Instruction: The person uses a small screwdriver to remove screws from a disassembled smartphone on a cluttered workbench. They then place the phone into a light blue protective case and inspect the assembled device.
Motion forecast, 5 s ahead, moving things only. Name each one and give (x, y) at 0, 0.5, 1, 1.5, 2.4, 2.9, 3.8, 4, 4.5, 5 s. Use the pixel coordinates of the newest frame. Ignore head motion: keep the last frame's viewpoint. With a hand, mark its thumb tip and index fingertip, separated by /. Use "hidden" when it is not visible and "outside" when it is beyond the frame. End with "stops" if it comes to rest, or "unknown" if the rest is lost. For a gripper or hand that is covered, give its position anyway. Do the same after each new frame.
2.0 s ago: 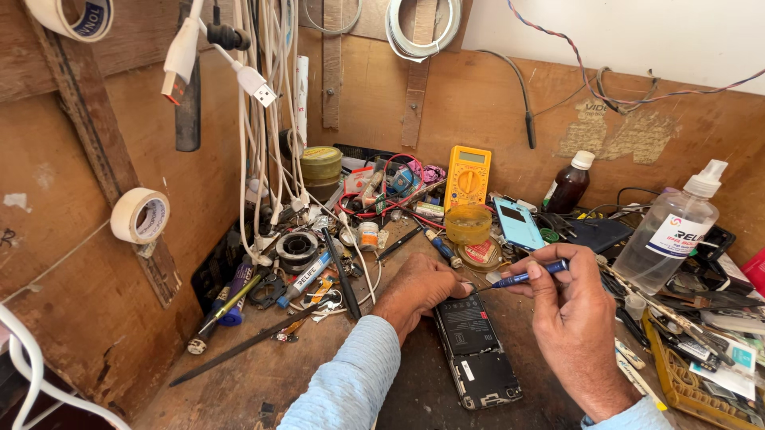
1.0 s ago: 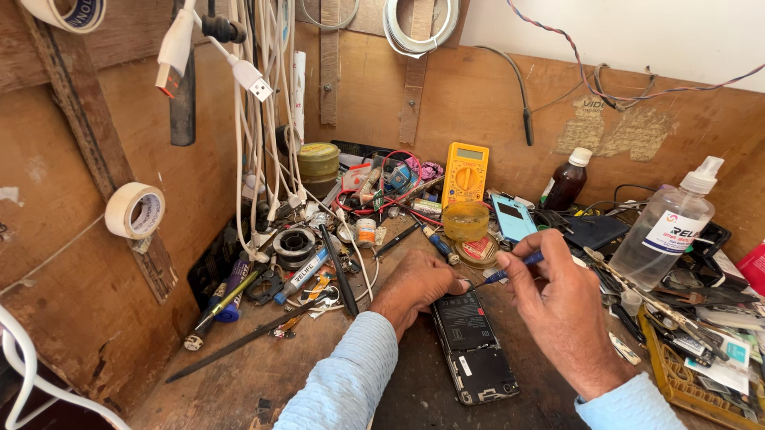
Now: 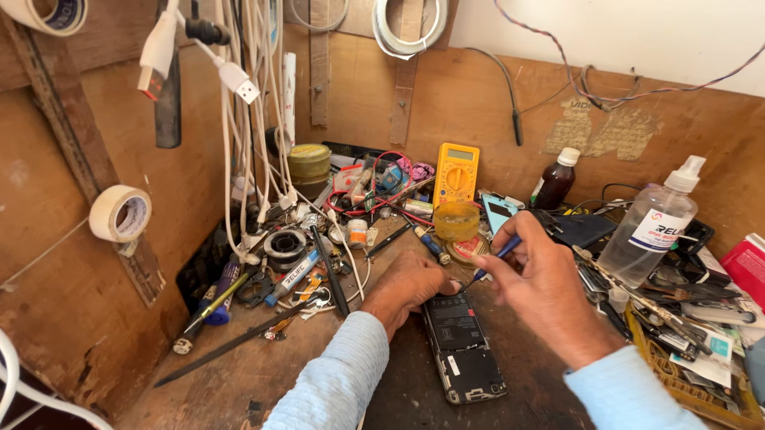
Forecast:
small blue screwdriver: (495, 259) (495, 258) (496, 258) (493, 260) (498, 259) (490, 259) (502, 261) (521, 263) (507, 265) (515, 242)
left hand: (457, 286)/(451, 286) (458, 285)/(451, 287) (456, 286)/(450, 286) (457, 286)/(450, 287) (455, 285)/(453, 281) (453, 288)/(457, 281) (452, 306)/(456, 284) stops
right hand: (481, 257)/(499, 248) (478, 262)/(498, 244) (480, 257)/(506, 240) (477, 264)/(496, 240) (479, 256)/(505, 246) (471, 256)/(497, 243) (481, 258)/(510, 246) (507, 255)/(533, 238) (492, 259)/(517, 240) (504, 238)/(521, 209)

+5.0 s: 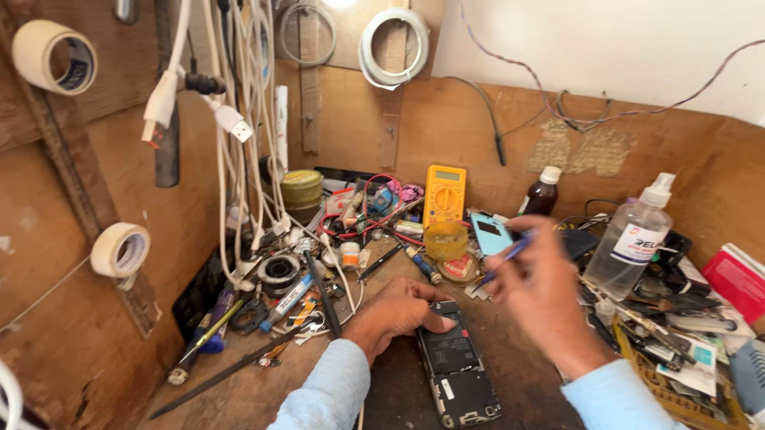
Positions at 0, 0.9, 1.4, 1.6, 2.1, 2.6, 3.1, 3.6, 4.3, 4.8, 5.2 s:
small blue screwdriver: (503, 260) (510, 307) (517, 312) (605, 302) (593, 325) (586, 292) (567, 305) (589, 289) (619, 326) (621, 313) (615, 322)
black disassembled smartphone: (457, 365) (449, 372) (448, 374) (447, 376) (443, 376) (443, 375) (443, 376) (444, 372) stops
left hand: (447, 328)/(452, 305) (446, 332)/(450, 313) (450, 333)/(452, 315) (450, 332)/(452, 315) (448, 330)/(451, 316) stops
right hand: (492, 257)/(508, 228) (496, 316)/(504, 310) (500, 317)/(510, 314) (582, 308)/(594, 309) (575, 342)/(596, 346) (564, 307)/(570, 307) (560, 315)/(550, 300) (577, 297)/(563, 275) (609, 337)/(598, 331) (608, 318)/(595, 300) (619, 336)/(599, 325)

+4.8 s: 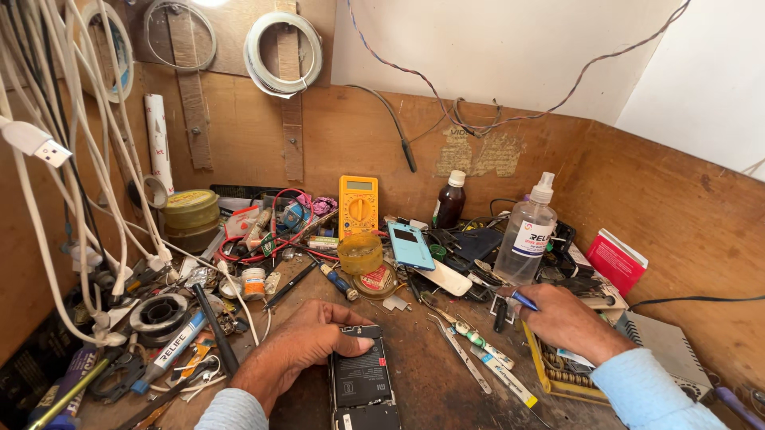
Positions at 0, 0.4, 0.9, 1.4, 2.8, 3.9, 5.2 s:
small blue screwdriver: (525, 301) (520, 310) (497, 313) (493, 308) (503, 296) (459, 331) (452, 342)
black disassembled smartphone: (363, 389) (363, 388) (364, 390) (364, 392) (363, 390) (367, 393) (358, 304)
left hand: (365, 349)/(370, 335) (366, 349)/(373, 334) (367, 348)/(372, 335) (366, 351)/(373, 336) (367, 351)/(373, 337) (369, 350)/(371, 334) (317, 291)/(320, 289)
right hand: (515, 307)/(503, 292) (524, 322)/(508, 315) (495, 319)/(480, 308) (511, 323)/(485, 290) (505, 304)/(490, 306) (441, 345)/(464, 313) (456, 321)/(465, 308)

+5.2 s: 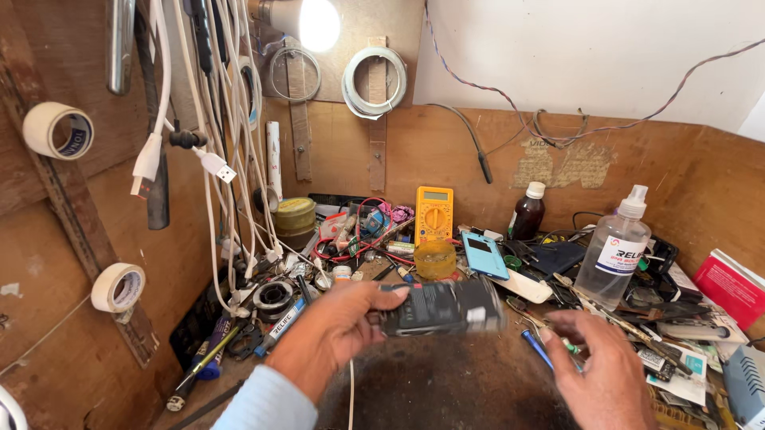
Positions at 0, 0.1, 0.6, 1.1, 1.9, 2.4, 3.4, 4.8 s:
black disassembled smartphone: (440, 307) (444, 298) (440, 301) (416, 310) (418, 312) (416, 308) (419, 310) (429, 324)
blue phone back case: (484, 256) (484, 256) (484, 256) (484, 256) (484, 256) (484, 256) (484, 256) (506, 256)
left hand: (402, 291)/(404, 290) (400, 296)/(407, 292) (387, 295)/(417, 298) (377, 290)/(414, 286) (387, 296)/(408, 282) (358, 278)/(424, 270) (405, 300)/(412, 272) (419, 293)/(435, 296)
right hand: (542, 335)/(553, 323) (527, 332)/(532, 320) (463, 286)/(451, 288) (436, 295)/(438, 276) (431, 311)/(444, 272) (430, 309)/(439, 280) (417, 331)/(423, 289) (509, 259)/(519, 270)

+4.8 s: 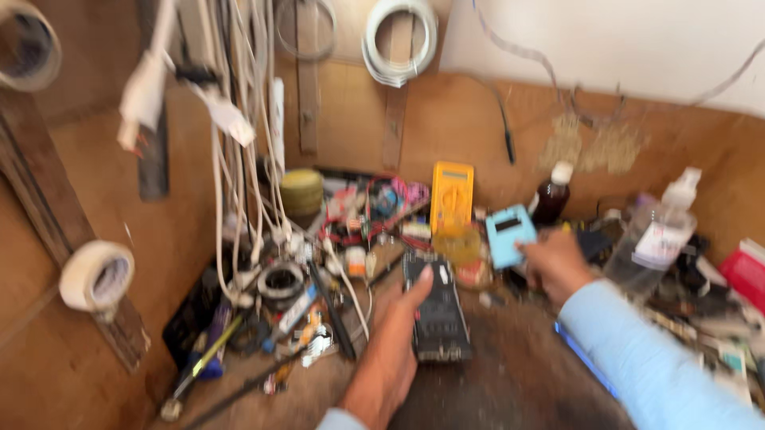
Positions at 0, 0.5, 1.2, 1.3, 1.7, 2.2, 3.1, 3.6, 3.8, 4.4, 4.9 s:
black disassembled smartphone: (435, 306) (433, 304) (432, 309) (429, 310) (407, 295) (403, 292) (409, 295) (421, 286) (428, 279) (440, 284) (442, 284)
blue phone back case: (512, 236) (526, 312) (495, 321) (480, 325) (461, 302) (453, 297) (460, 296) (470, 283) (497, 283) (487, 285) (458, 271)
left hand: (426, 273)/(441, 277) (439, 279)/(438, 275) (463, 302)/(439, 279) (456, 307)/(436, 276) (431, 292)/(399, 259) (423, 286)/(394, 258) (434, 282)/(416, 263) (428, 260)/(424, 251) (394, 244)/(423, 242) (412, 260)/(440, 254) (417, 259)/(440, 247)
right hand: (511, 240)/(520, 250) (553, 329)/(534, 325) (518, 333)/(498, 324) (502, 333)/(487, 333) outside/(493, 417) (491, 424)/(516, 383) (513, 265)/(498, 294) (513, 273)/(470, 284) (541, 278)/(488, 274) (515, 297)/(494, 287) (469, 300)/(481, 268)

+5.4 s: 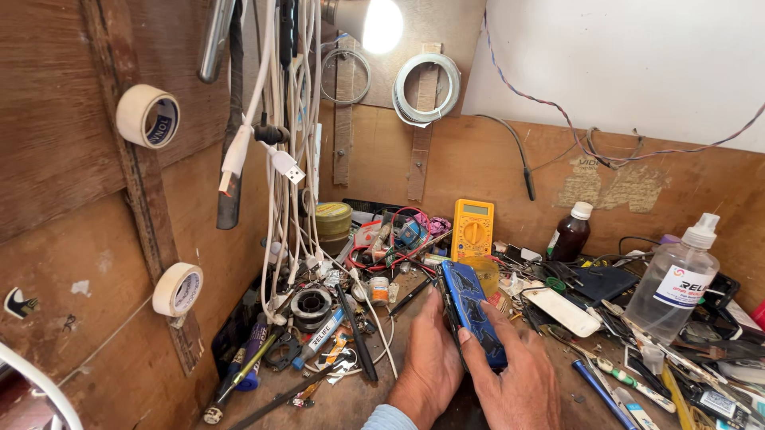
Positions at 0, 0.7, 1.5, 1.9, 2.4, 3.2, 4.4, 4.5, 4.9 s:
blue phone back case: (473, 315) (471, 317) (454, 310) (458, 314) (462, 316) (456, 308) (498, 332) (498, 334) (491, 335)
left hand: (430, 289)/(463, 281) (434, 287)/(469, 284) (455, 304)/(456, 283) (456, 307)/(462, 292) (438, 290)/(461, 288) (419, 284)/(452, 277) (501, 329)/(504, 306) (501, 329)/(497, 307) (465, 290)/(474, 291)
right hand: (461, 334)/(487, 300) (459, 338)/(481, 305) (476, 368)/(462, 325) (492, 366)/(467, 325) (470, 372)/(486, 318) (457, 348)/(468, 309) (522, 296)/(509, 302) (521, 294)/(514, 300) (499, 298)/(497, 293)

